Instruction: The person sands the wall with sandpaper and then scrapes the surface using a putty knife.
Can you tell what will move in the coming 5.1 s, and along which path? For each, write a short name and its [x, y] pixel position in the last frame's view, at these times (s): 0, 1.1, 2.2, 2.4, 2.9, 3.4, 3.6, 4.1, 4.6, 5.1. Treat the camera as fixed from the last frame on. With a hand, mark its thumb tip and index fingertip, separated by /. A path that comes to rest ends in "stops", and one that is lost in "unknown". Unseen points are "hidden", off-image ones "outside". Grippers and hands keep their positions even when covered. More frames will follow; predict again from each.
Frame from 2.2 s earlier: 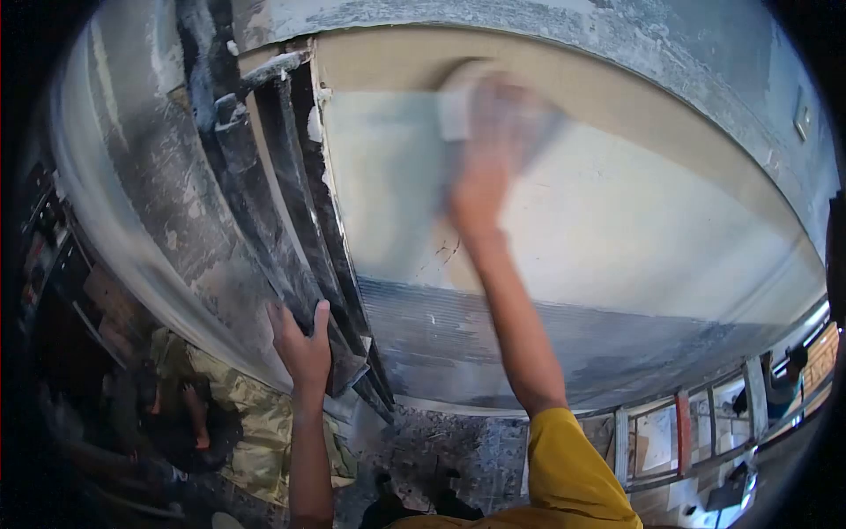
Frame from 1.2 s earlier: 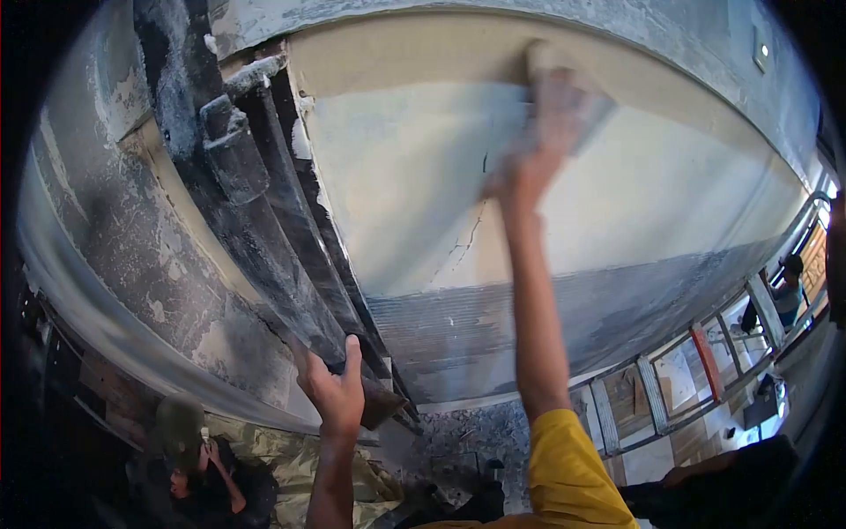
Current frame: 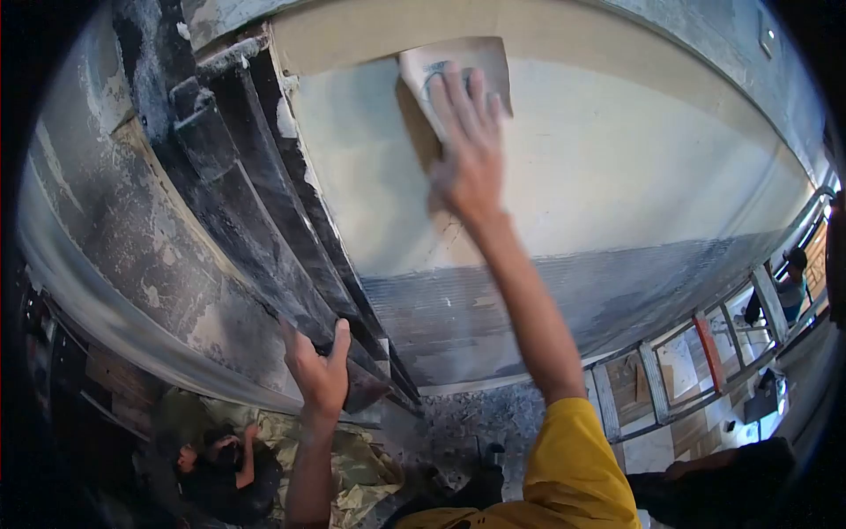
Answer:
reddish sandpaper sheet with pale backing: [457, 87] [491, 319] [396, 413] [410, 405] [583, 390] [606, 420] [637, 427] hidden hidden hidden
rusty square metal putty knife blade: [365, 386] [417, 463] [421, 470] [445, 458] [578, 446] [582, 462] [506, 472] [492, 453] [566, 360] [514, 333]
left hand: [336, 326]/[301, 305] [416, 397]/[389, 367] [403, 423]/[387, 415] [419, 412]/[397, 407] [580, 401]/[563, 391] [598, 436]/[599, 406] [517, 452]/[509, 443] [481, 443]/[472, 440] [520, 490]/[513, 485] [510, 456]/[508, 449]
right hand: [452, 136]/[442, 81] [517, 335]/[508, 321] [421, 456]/[422, 432] [445, 468]/[440, 443] [584, 421]/[586, 408] [601, 432]/[598, 424] [626, 437]/[626, 433] [605, 432]/[604, 423] [572, 362]/[572, 348] [519, 339]/[528, 318]

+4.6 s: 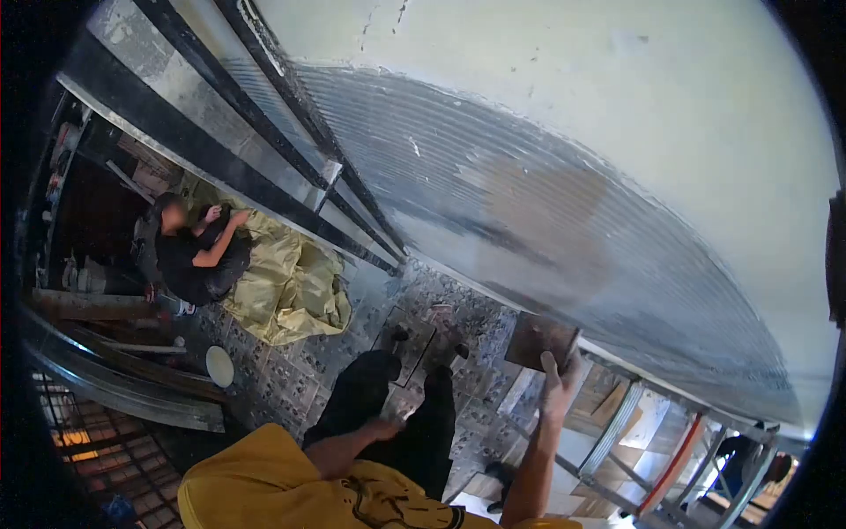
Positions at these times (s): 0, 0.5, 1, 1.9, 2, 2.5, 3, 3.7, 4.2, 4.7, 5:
rusty square metal putty knife blade: [541, 344] [500, 257] [466, 296] [505, 318] [506, 317] [509, 315] [510, 308] [505, 311] [504, 307] [505, 307] [513, 312]
left hand: [410, 422]/[410, 411] [430, 380]/[436, 370] [461, 290]/[461, 281] [497, 290]/[506, 290] [498, 290]/[504, 288] [500, 288]/[504, 289] [499, 301]/[501, 292] [504, 310]/[503, 289] stops
right hand: [544, 355]/[561, 335] [500, 269]/[533, 250] [472, 299]/[478, 295] [508, 321]/[516, 314] [509, 320]/[517, 312] [514, 317]/[525, 312] [513, 313]/[520, 311] [502, 317]/[510, 309] [498, 316]/[509, 307] [501, 315]/[510, 307] [510, 316]/[519, 312]

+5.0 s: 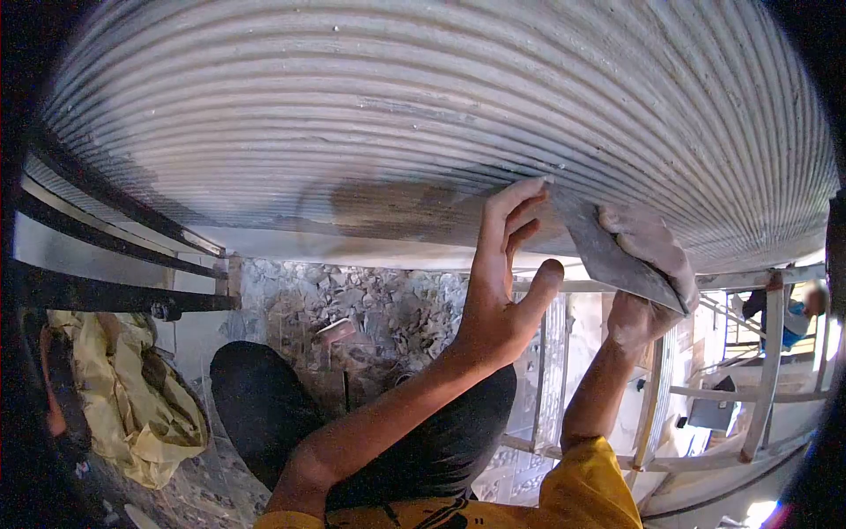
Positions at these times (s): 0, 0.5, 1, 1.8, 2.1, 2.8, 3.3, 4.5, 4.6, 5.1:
rusty square metal putty knife blade: [615, 254] [639, 248] [638, 263] [471, 240] [257, 84] hidden hidden hidden hidden hidden
left hand: [575, 272]/[528, 181] [530, 217]/[556, 170] [514, 219]/[562, 176] [386, 165]/[390, 128] unknown
right hand: [626, 275]/[627, 244] [637, 266]/[655, 250] [641, 286]/[662, 261] [494, 266]/[532, 194] [276, 83]/outside unknown

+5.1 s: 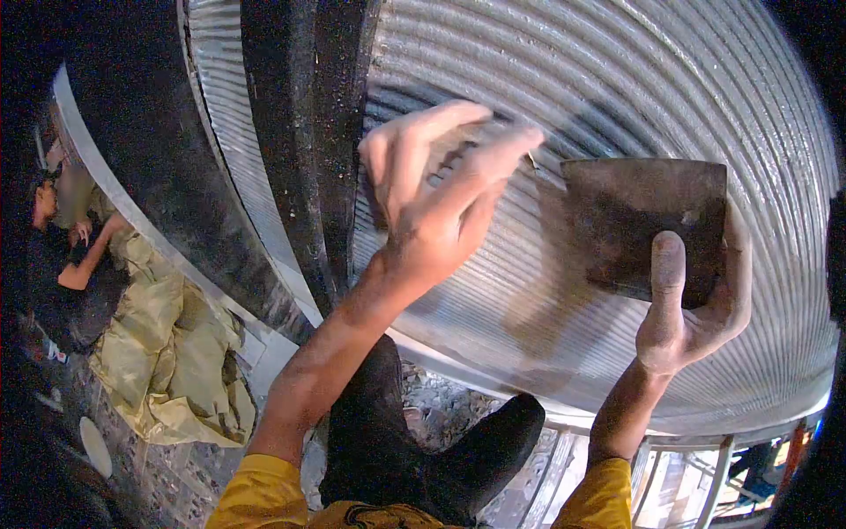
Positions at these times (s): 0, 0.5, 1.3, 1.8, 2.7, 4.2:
rusty square metal putty knife blade: [648, 229] [656, 246] [627, 224] [581, 201] [628, 247] [700, 300]
left hand: [500, 165]/[515, 142] [491, 156]/[537, 152] [450, 158]/[433, 182] [446, 186]/[429, 111] [468, 165]/[453, 161] [638, 264]/[687, 239]
right hand: [663, 237]/[706, 189] [672, 250]/[715, 203] [646, 227]/[686, 177] [606, 199]/[645, 144] [651, 250]/[683, 212] [717, 308]/[738, 285]

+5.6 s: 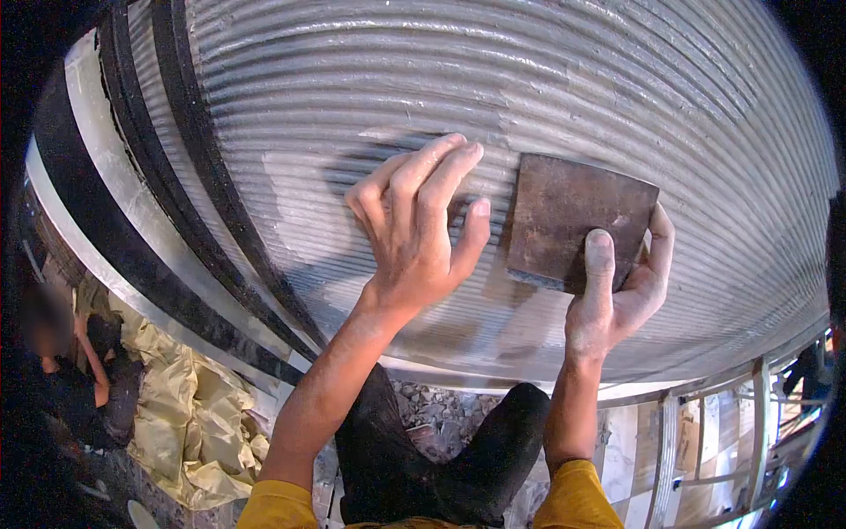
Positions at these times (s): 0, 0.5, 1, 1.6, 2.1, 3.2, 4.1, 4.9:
rusty square metal putty knife blade: [580, 224] [575, 210] [585, 222] [570, 210] [574, 231] [617, 175] [617, 161] [617, 166]
left hand: [481, 200]/[474, 150] [480, 200]/[501, 154] [478, 205]/[491, 161] [486, 215]/[501, 160] [503, 208]/[483, 207] [468, 185]/[480, 147] [460, 184]/[499, 137] [465, 184]/[500, 141]
right hand: [606, 227]/[641, 196] [594, 218]/[629, 177] [604, 225]/[636, 184] [599, 216]/[635, 178] [600, 238]/[636, 190] [598, 188]/[656, 179] [603, 171]/[665, 168] [597, 177]/[660, 176]

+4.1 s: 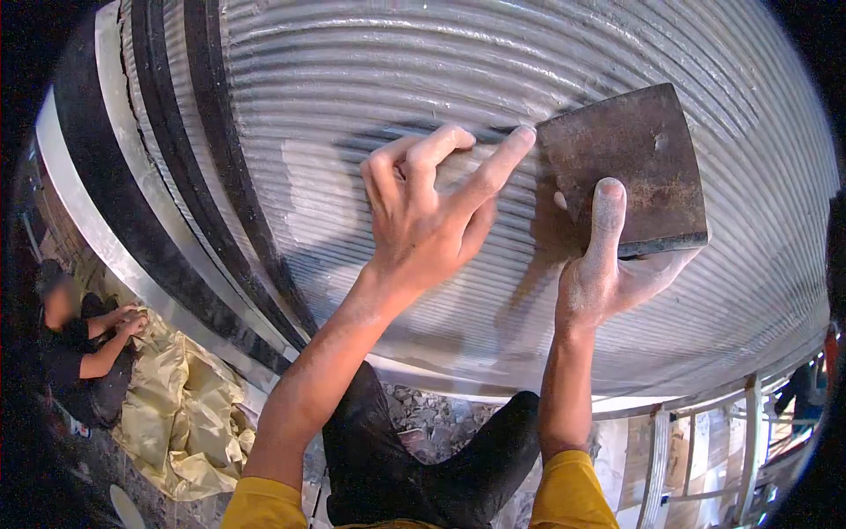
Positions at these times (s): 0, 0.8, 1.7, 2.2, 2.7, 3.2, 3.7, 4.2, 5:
left hand: [477, 186]/[519, 143] [481, 186]/[519, 147] [479, 165]/[480, 116] [469, 166]/[475, 118] [479, 171]/[496, 127] [486, 173]/[507, 133] [480, 175]/[509, 133] [481, 178]/[495, 134] [476, 184]/[503, 141]
right hand: [614, 181]/[670, 181] [607, 186]/[666, 189] [616, 184]/[671, 182] [610, 173]/[677, 176] [617, 169]/[680, 176] [620, 173]/[680, 184] [603, 167]/[669, 172] [613, 174]/[675, 177] [605, 172]/[671, 174]

